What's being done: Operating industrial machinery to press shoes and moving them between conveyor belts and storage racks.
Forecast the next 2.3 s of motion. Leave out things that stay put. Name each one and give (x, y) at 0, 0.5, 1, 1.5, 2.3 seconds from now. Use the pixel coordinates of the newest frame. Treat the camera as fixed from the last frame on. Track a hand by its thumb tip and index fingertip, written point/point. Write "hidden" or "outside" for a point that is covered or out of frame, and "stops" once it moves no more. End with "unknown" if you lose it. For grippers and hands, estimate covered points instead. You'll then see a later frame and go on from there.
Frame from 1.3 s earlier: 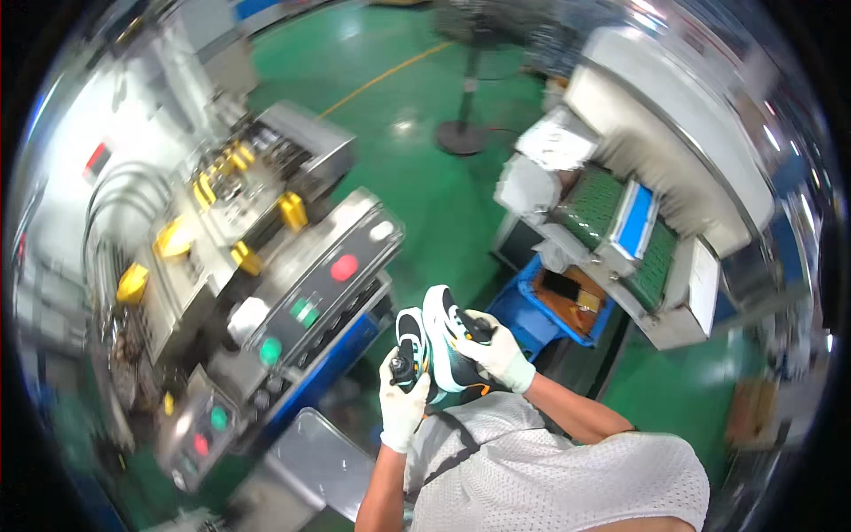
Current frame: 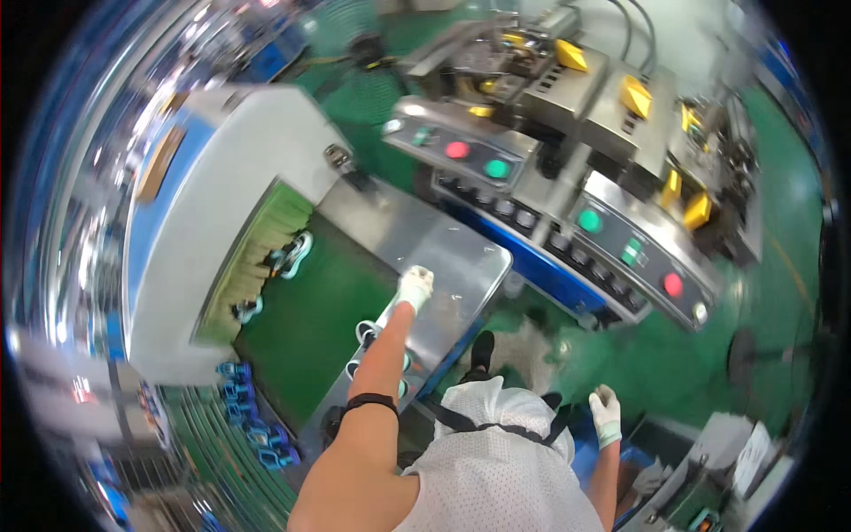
black, white and teal sneaker: (290, 255) (290, 255) (321, 266) (407, 245) (617, 183)
left hand: (442, 277)/(439, 278) (301, 255)/(289, 246) (332, 280)/(321, 273) (396, 262)/(400, 239) (516, 94)/(505, 81)
right hand: (597, 399)/(605, 390) (596, 386)/(601, 383) (524, 331)/(534, 329) (440, 253)/(423, 268) (634, 222)/(617, 206)

